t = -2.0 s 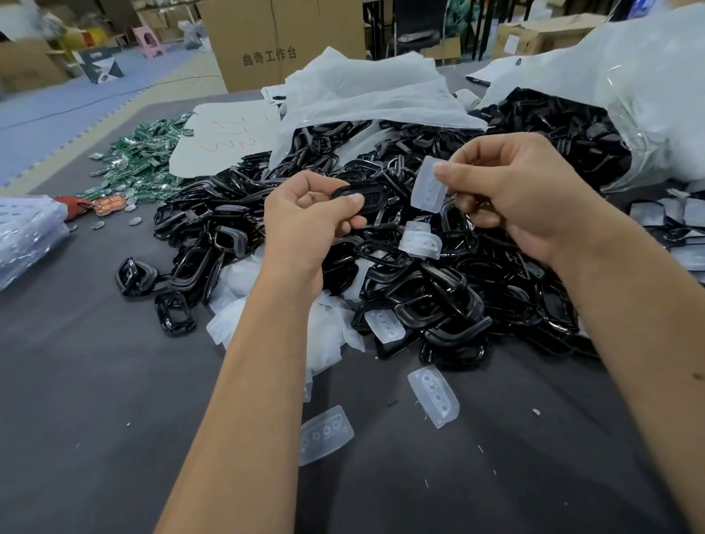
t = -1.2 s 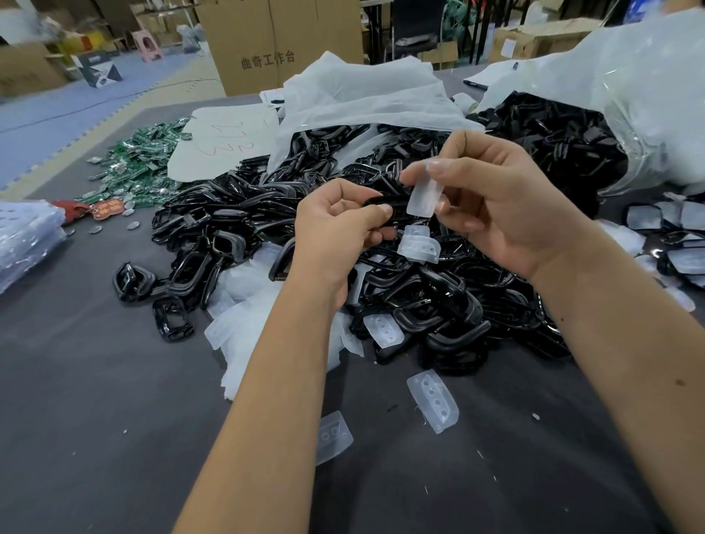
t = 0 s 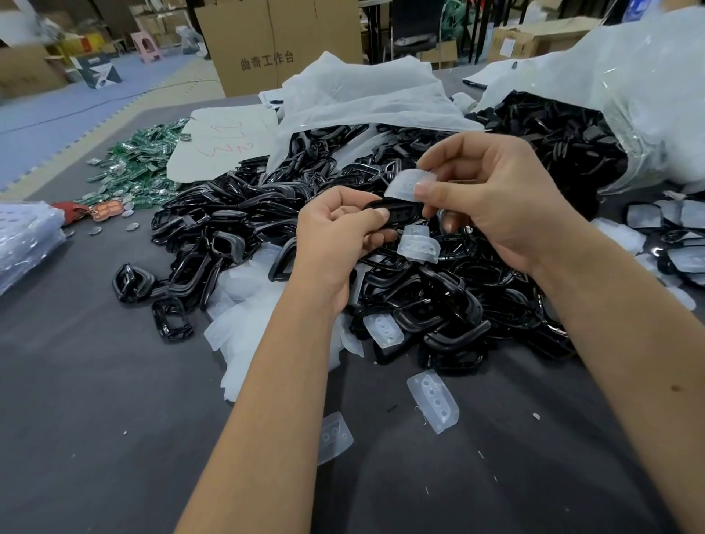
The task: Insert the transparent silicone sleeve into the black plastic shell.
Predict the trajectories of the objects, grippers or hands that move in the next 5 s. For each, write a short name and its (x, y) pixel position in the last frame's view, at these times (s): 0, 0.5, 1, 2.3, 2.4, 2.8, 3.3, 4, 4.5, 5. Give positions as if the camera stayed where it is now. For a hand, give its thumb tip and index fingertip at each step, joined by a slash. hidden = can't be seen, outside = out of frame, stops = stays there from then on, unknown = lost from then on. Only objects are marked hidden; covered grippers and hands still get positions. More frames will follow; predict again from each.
black plastic shell with buttons: (394, 211) (398, 212) (394, 209) (395, 203) (395, 204) (393, 204) (393, 205) (389, 205) (385, 205) (382, 204)
transparent silicone sleeve: (409, 185) (403, 206) (397, 205) (395, 203) (395, 204) (393, 204) (393, 205) (389, 204) (385, 205) (383, 203)
left hand: (384, 220)/(378, 207) (373, 212)/(388, 200) (363, 194)/(390, 195) (386, 212)/(387, 190) (386, 211)/(388, 190) (385, 213)/(386, 191) (391, 207)/(385, 194) (383, 212)/(379, 197) (389, 208)/(378, 201) (381, 204)/(378, 194)
right hand: (417, 193)/(422, 177) (415, 198)/(415, 198) (410, 197)/(424, 200) (414, 199)/(424, 201) (415, 199)/(430, 194) (409, 194)/(424, 195) (407, 195)/(412, 198) (410, 183)/(401, 206) (400, 189)/(406, 209) (398, 194)/(401, 223)

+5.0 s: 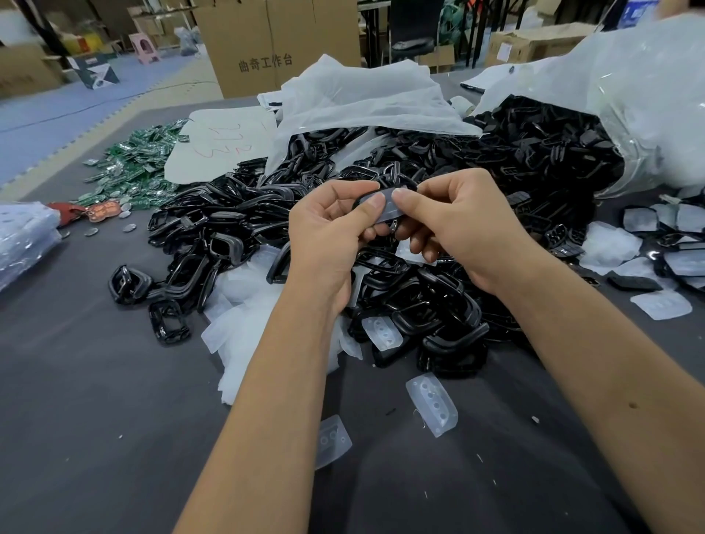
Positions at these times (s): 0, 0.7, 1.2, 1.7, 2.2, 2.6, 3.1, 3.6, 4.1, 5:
black plastic shell with buttons: (381, 206) (391, 205) (377, 206) (392, 185) (395, 192) (392, 193) (390, 192) (395, 193) (401, 192) (388, 207)
left hand: (380, 206)/(377, 196) (391, 207)/(393, 206) (360, 181)/(381, 213) (378, 193)/(386, 190) (378, 198)/(384, 188) (377, 203)/(379, 194) (373, 199)/(378, 184) (378, 198)/(375, 185) (382, 202)/(386, 184) (383, 213)/(374, 211)
right hand: (397, 196)/(401, 225) (407, 197)/(414, 198) (402, 210)/(400, 206) (413, 189)/(409, 185) (415, 197)/(417, 179) (415, 193)/(418, 168) (413, 198)/(418, 159) (421, 199)/(411, 165) (435, 200)/(415, 163) (443, 196)/(406, 182)

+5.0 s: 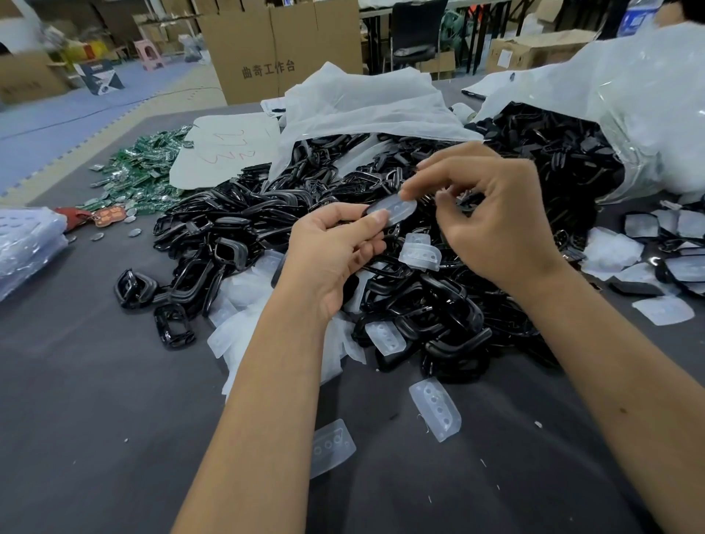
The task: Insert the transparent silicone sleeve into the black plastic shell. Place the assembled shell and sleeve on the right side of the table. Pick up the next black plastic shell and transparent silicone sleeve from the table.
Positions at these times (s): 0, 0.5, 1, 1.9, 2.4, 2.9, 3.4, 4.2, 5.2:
black plastic shell with buttons: (391, 214) (402, 217) (393, 218) (389, 212) (391, 207) (455, 220) (695, 246) hidden hidden
left hand: (386, 219)/(377, 217) (392, 225)/(382, 224) (384, 224)/(381, 230) (370, 202)/(376, 207) (370, 197)/(378, 203) (442, 229)/(447, 218) (643, 251)/(673, 247) (389, 256)/(415, 247) (322, 181)/(335, 193)
right hand: (445, 203)/(409, 189) (402, 204)/(418, 219) (415, 201)/(401, 193) (407, 206)/(396, 204) (412, 206)/(403, 195) (473, 222)/(466, 216) outside/(703, 239) (472, 285)/(465, 261) (382, 294)/(382, 292)

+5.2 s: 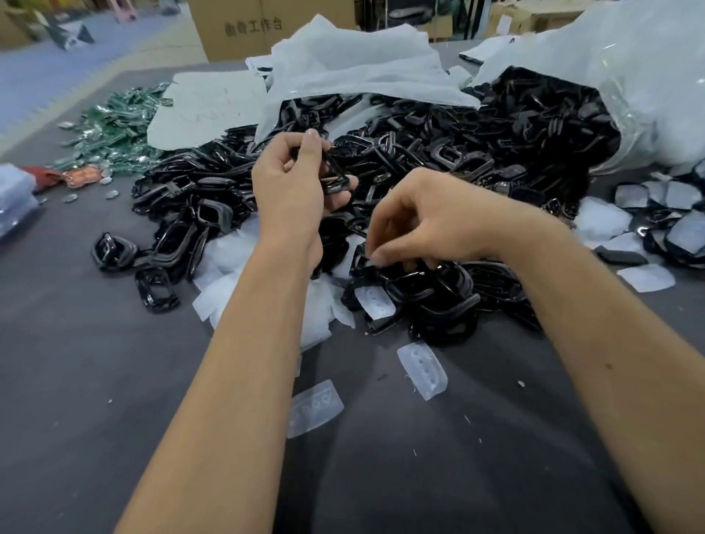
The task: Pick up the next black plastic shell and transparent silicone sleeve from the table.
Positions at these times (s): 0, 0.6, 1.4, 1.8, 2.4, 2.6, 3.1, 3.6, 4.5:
black plastic shell frame: (331, 174) (310, 180) (382, 180) (383, 187) (388, 181) (389, 180) (390, 181) (389, 183) (396, 181)
black plastic button insert: hidden hidden hidden (469, 174) (414, 170) (409, 179) (410, 182) (409, 181) (421, 182)
left hand: (313, 138)/(327, 151) (298, 161)/(302, 158) (392, 187)/(382, 149) (396, 196)/(380, 162) (403, 206)/(386, 160) (403, 205)/(389, 184) (399, 203)/(391, 189) (395, 203)/(391, 188) (394, 201)/(387, 183)
right hand: (373, 258)/(373, 256) (355, 209)/(364, 218) (481, 193)/(490, 158) (469, 172)/(470, 167) (416, 178)/(415, 150) (410, 191)/(410, 162) (408, 195)/(410, 165) (408, 197)/(417, 173) (420, 174)/(436, 169)

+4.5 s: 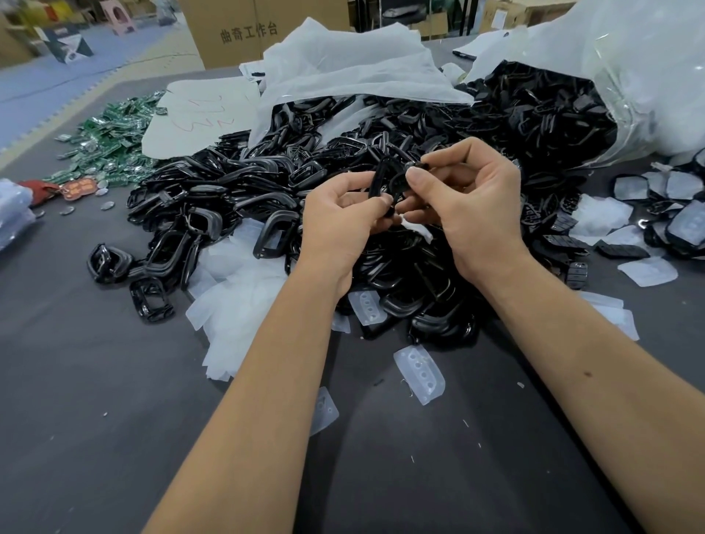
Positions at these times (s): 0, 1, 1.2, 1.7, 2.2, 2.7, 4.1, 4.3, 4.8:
black plastic shell frame: (387, 182) (381, 176) (373, 176) (378, 176) (371, 170) (368, 174) (385, 193) (384, 194) (396, 189)
black plastic button insert: (411, 182) (409, 185) (408, 186) (413, 188) (412, 180) (419, 169) (394, 195) (393, 196) (398, 190)
left hand: (385, 202)/(378, 183) (382, 197)/(377, 182) (385, 196)/(380, 183) (397, 198)/(390, 192) (391, 195)/(385, 189) (375, 193)/(377, 175) (376, 204)/(405, 195) (385, 196)/(407, 200) (389, 191)/(409, 192)
right hand: (410, 174)/(426, 168) (418, 185)/(417, 177) (416, 183)/(418, 180) (414, 189)/(420, 168) (403, 182)/(405, 182) (424, 161)/(419, 161) (400, 184)/(411, 186) (398, 185)/(415, 186) (402, 188)/(420, 194)

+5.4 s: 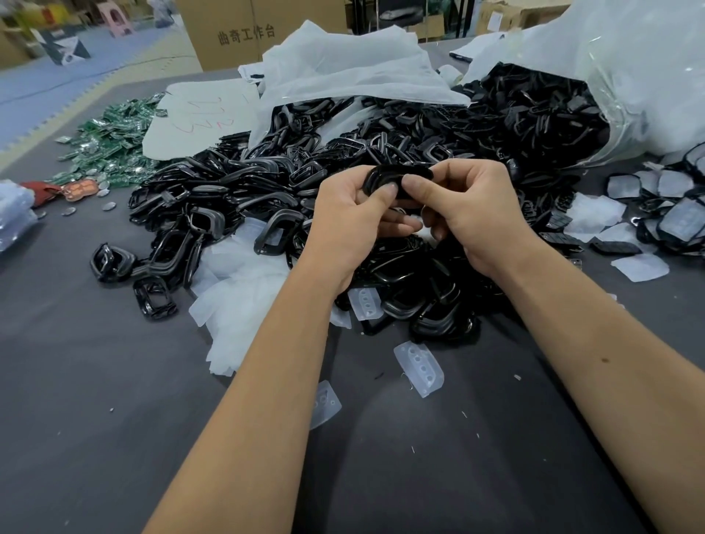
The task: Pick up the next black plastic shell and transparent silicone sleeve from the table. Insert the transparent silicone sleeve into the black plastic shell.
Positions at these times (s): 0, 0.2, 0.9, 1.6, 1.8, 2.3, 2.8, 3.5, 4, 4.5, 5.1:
black plastic shell frame: (397, 182) (392, 182) (394, 176) (346, 167) (337, 177) (371, 197) (378, 190) (391, 193) stops
black plastic button insert: (398, 184) (395, 184) (396, 178) (349, 168) hidden hidden hidden hidden hidden hidden hidden
transparent silicone sleeve: (365, 303) (365, 303) (365, 303) (365, 303) (365, 302) (395, 185) (388, 195) stops
left hand: (388, 190)/(403, 188) (388, 187)/(402, 191) (384, 187)/(393, 165) (344, 174)/(344, 158) (330, 187)/(326, 176) (363, 204)/(365, 185) (388, 194)/(381, 175) (370, 209)/(395, 176) (384, 202)/(393, 178) (387, 202)/(394, 178) (389, 199)/(401, 176)
right hand: (403, 176)/(419, 192) (400, 184)/(410, 192) (408, 177)/(411, 174) (334, 262)/(374, 251) (359, 335)/(368, 304) (402, 179)/(404, 182) (395, 186)/(406, 192) (403, 173)/(415, 186) (402, 173)/(416, 185) (401, 181)/(413, 187) (400, 185)/(414, 191)

